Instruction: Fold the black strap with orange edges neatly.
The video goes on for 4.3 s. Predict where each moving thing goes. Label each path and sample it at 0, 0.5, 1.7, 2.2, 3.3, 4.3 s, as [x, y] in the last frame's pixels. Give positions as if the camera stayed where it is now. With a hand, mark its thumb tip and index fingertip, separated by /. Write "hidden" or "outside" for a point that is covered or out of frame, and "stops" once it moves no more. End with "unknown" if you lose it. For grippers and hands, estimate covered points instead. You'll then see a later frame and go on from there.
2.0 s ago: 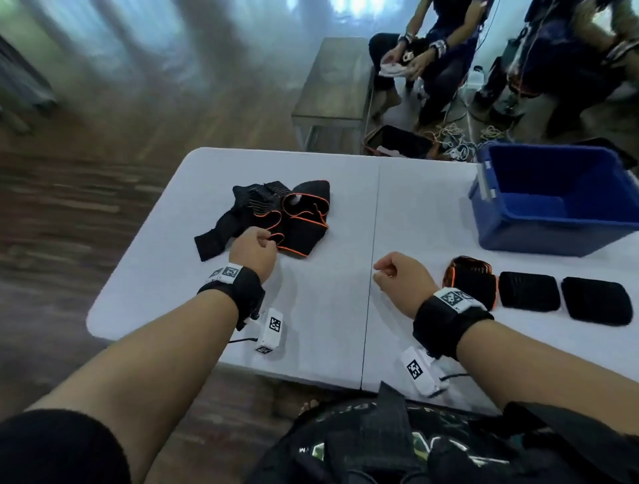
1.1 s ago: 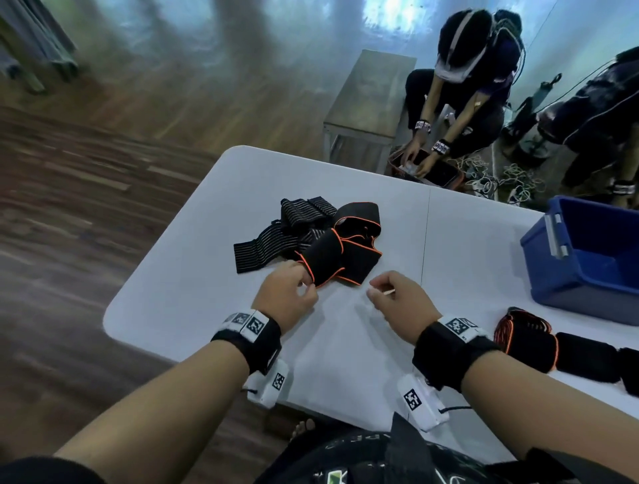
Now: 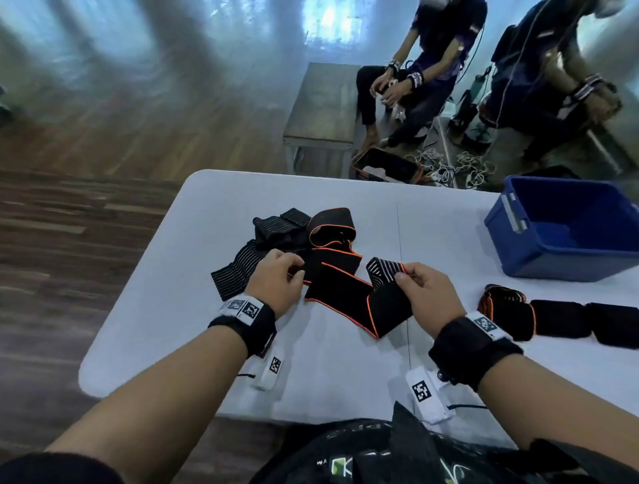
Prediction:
black strap with orange edges: [357, 302] [390, 320] [379, 321] [379, 323] [392, 316] [510, 260]
left hand: [302, 273]/[301, 265] [357, 283]/[333, 252] [293, 276]/[281, 270] [290, 305]/[286, 258] [278, 227]/[288, 220] [511, 154]/[516, 136]
right hand: [399, 275]/[392, 278] [440, 294]/[434, 301] [426, 299]/[420, 308] [421, 299]/[416, 308] [419, 271]/[414, 266] [532, 171]/[551, 159]

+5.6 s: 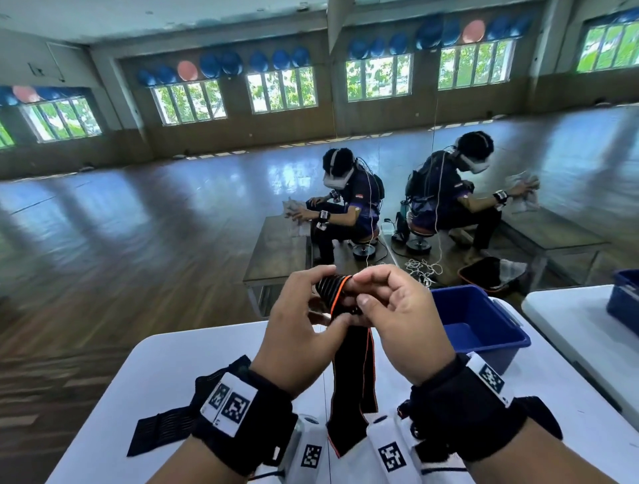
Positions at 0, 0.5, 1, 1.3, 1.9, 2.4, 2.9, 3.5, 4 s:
black strap with orange edges: [351, 369] [333, 369] [359, 368] [359, 387] [343, 370] [356, 472] [355, 463] [348, 457] [350, 463]
left hand: [348, 316]/[336, 272] [317, 290]/[316, 277] [346, 347]/[338, 331] [350, 364]/[349, 321] [332, 350]/[325, 310] [332, 410]/[334, 381] [335, 397]/[324, 376] outside outside
right hand: [362, 300]/[356, 284] [354, 328]/[343, 306] [367, 318]/[366, 300] [365, 316]/[365, 297] [356, 450]/[348, 405] outside outside outside outside

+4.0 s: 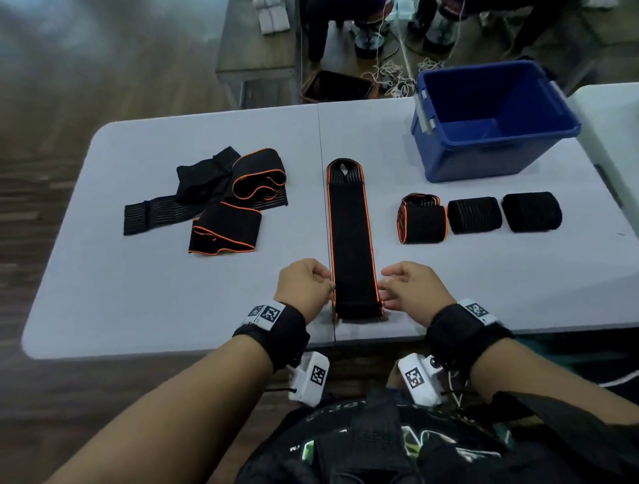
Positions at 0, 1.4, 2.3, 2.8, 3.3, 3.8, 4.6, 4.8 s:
left hand: [324, 283]/[329, 281] [342, 293]/[337, 286] [345, 316]/[346, 285] [342, 282]/[342, 274] [342, 273]/[329, 265] [343, 274]/[337, 271] [341, 280]/[341, 262] [339, 272]/[339, 276]
right hand: [387, 282]/[383, 275] [367, 290]/[381, 282] [378, 308]/[368, 297] [372, 276]/[365, 274] [370, 264]/[373, 258] [371, 267]/[372, 267] [365, 282]/[364, 263] [366, 272]/[374, 274]

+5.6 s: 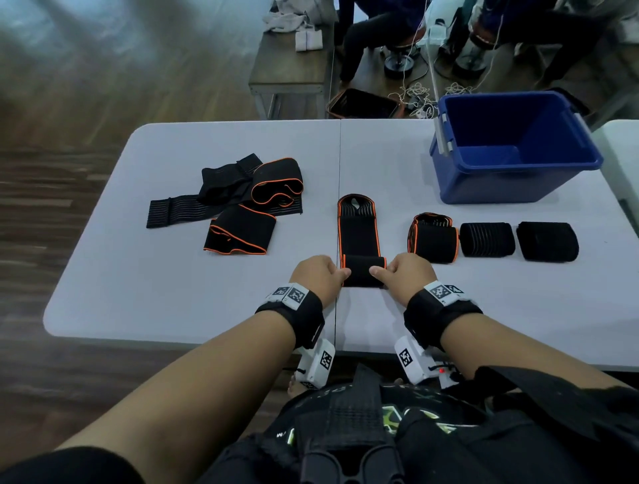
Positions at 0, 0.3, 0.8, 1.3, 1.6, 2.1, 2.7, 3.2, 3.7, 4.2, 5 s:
black strap with orange edges: [359, 245] [358, 245] [360, 243] [359, 230] [359, 230] [358, 251] [392, 280] [502, 322] [573, 300] [576, 290] [576, 290]
rolled black strap with orange edges: [432, 239] [432, 239] [432, 239] [432, 239] [432, 239] [432, 239] [432, 239] [448, 237] [436, 238] [431, 231] [431, 231]
left hand: [347, 267]/[334, 276] [345, 273]/[345, 258] [347, 284]/[343, 249] [342, 249]/[343, 249] [342, 237]/[337, 257] [340, 247]/[331, 269] [380, 272]/[360, 287] [438, 243]/[441, 229] [422, 239]/[428, 224] [396, 233]/[393, 222] [210, 250]/[197, 246]
right hand: [372, 268]/[393, 280] [369, 267]/[376, 255] [372, 276]/[370, 251] [372, 249]/[377, 263] [373, 236]/[379, 258] [374, 248]/[383, 263] [386, 292]/[405, 272] [497, 335]/[520, 316] [570, 312]/[595, 296] [566, 251]/[581, 248] [298, 251]/[305, 241]

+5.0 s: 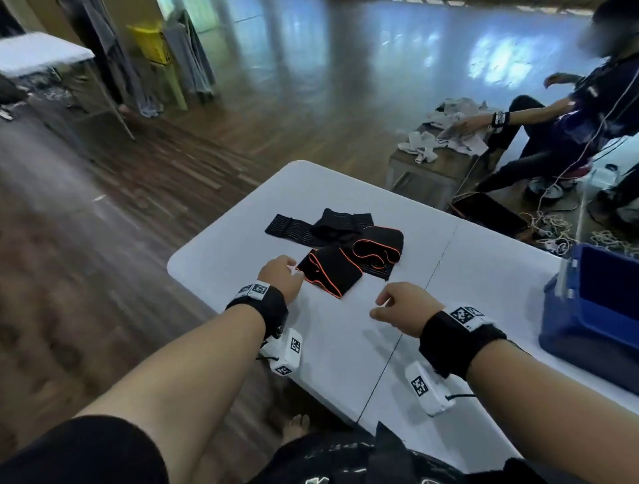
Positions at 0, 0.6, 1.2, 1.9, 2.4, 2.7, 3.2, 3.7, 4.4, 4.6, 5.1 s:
black strap with orange edges: [349, 262] [347, 266] [363, 289] [410, 352] [405, 322] [398, 297] [436, 261] [454, 272] [468, 290] [469, 294] [462, 270]
left hand: [300, 271]/[292, 263] [308, 262]/[308, 261] [354, 233]/[355, 239] [394, 248]/[400, 237] [408, 224]/[398, 243] [405, 220]/[423, 215] [435, 185]/[423, 211] [457, 191]/[485, 190] [494, 224]/[483, 212] [493, 226]/[483, 212] [497, 224]/[492, 201]
right hand: [370, 310]/[379, 305] [341, 297]/[346, 297] [378, 279]/[371, 272] [444, 347]/[438, 333] [436, 315]/[431, 301] [429, 284]/[426, 272] [473, 250]/[474, 238] [510, 229]/[521, 208] [513, 209]/[508, 198] [510, 215]/[503, 200] [533, 221]/[504, 203]

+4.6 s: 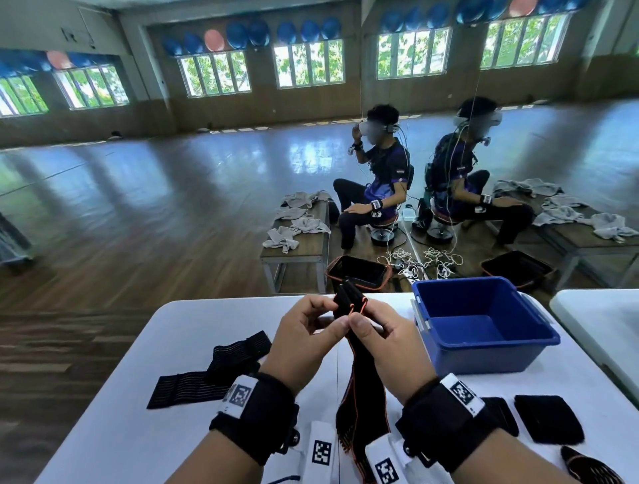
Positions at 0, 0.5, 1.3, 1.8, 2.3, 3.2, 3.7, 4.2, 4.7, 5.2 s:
black strap with orange edges: [363, 379] [349, 360] [347, 355] [346, 358] [349, 368] [336, 363] [339, 405] [340, 400] stops
left hand: [348, 321]/[337, 312] [349, 320]/[338, 304] [329, 315]/[327, 293] [322, 307]/[325, 293] [328, 312]/[331, 292] [324, 414]/[331, 405] [298, 463]/[321, 461] [315, 357]/[313, 345] [314, 362]/[317, 354] [324, 417]/[316, 428]
right hand: [353, 313]/[344, 300] [370, 306]/[346, 301] [373, 305]/[353, 303] [347, 332]/[362, 281] [362, 325]/[368, 286] [363, 415]/[360, 404] outside/[371, 478] [358, 360]/[359, 349] [358, 364]/[353, 358] [364, 409]/[363, 411]

